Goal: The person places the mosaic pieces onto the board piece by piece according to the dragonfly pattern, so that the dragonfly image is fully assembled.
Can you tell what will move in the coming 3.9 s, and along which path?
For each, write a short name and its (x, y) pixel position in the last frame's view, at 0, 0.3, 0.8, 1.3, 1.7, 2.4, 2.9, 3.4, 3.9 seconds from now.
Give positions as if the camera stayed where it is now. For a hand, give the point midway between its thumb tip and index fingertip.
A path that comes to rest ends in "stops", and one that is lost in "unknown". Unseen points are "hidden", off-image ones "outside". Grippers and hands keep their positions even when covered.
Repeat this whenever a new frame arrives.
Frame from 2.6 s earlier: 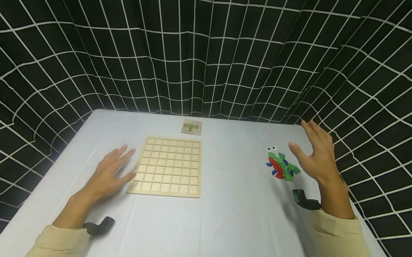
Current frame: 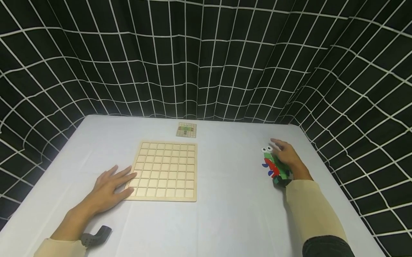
white round eye piece: (270, 148) (270, 148) (271, 147) (275, 141) (272, 138) (254, 142) (221, 141) (188, 139) (171, 138)
right hand: (276, 145) (274, 148) (275, 147) (278, 140) (276, 138) (258, 142) (224, 141) (191, 139) (173, 138)

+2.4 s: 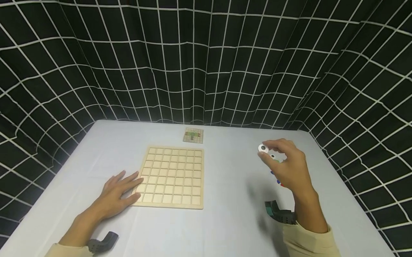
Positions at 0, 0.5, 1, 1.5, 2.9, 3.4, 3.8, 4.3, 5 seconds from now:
white round eye piece: (263, 148) (230, 147) (196, 144) (178, 143) (167, 155) stops
right hand: (266, 149) (231, 147) (198, 145) (180, 143) (169, 156) (169, 157) (171, 151) (186, 143) (232, 142)

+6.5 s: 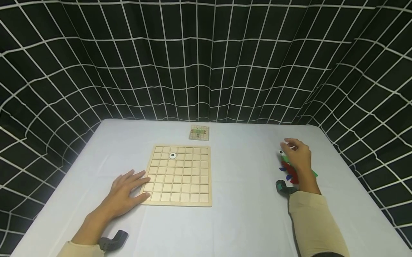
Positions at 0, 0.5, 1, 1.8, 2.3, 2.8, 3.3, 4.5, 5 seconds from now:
white round eye piece: (281, 152) (282, 152) (283, 151) (283, 132) (275, 131) (237, 132) (203, 134) (182, 147) (181, 152)
right hand: (289, 141) (286, 149) (286, 150) (288, 130) (277, 132) (240, 131) (206, 134) (183, 146) (182, 152)

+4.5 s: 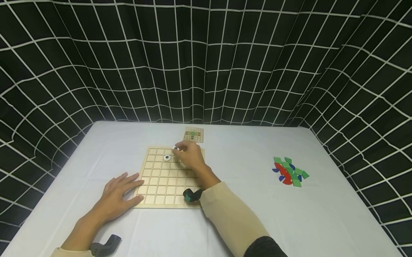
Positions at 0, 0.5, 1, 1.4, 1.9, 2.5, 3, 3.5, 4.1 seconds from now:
white round eye piece: (176, 148) (176, 154) (175, 157) stops
right hand: (178, 148) (177, 154) (176, 157) (179, 151) (195, 142) (231, 147) (263, 140) (283, 139) (294, 152)

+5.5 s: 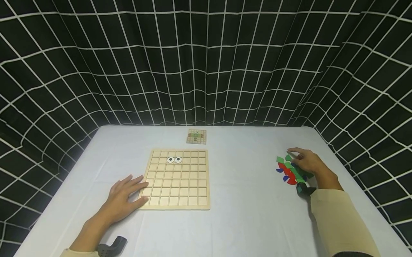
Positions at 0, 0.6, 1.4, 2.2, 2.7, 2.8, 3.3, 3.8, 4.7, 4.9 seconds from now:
green quarter-circle piece: (289, 158) (292, 151) (270, 144) (220, 147) (195, 151) (192, 152) (174, 156) (169, 163) (168, 167) (168, 168)
right hand: (293, 157) (297, 152) (278, 144) (228, 147) (203, 151) (199, 151) (181, 156) (176, 162) (174, 166) (174, 166)

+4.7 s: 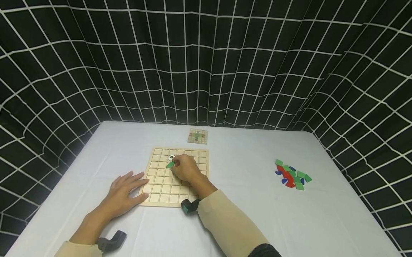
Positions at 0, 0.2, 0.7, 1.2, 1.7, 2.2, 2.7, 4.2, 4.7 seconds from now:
green mosaic piece: (308, 178) (308, 178) (308, 178) (308, 178) (308, 178) hidden hidden (304, 173) (301, 172)
right hand: (175, 164) (176, 164) (177, 165) (189, 152) (229, 155) (266, 151) (296, 151) (300, 171) (297, 170)

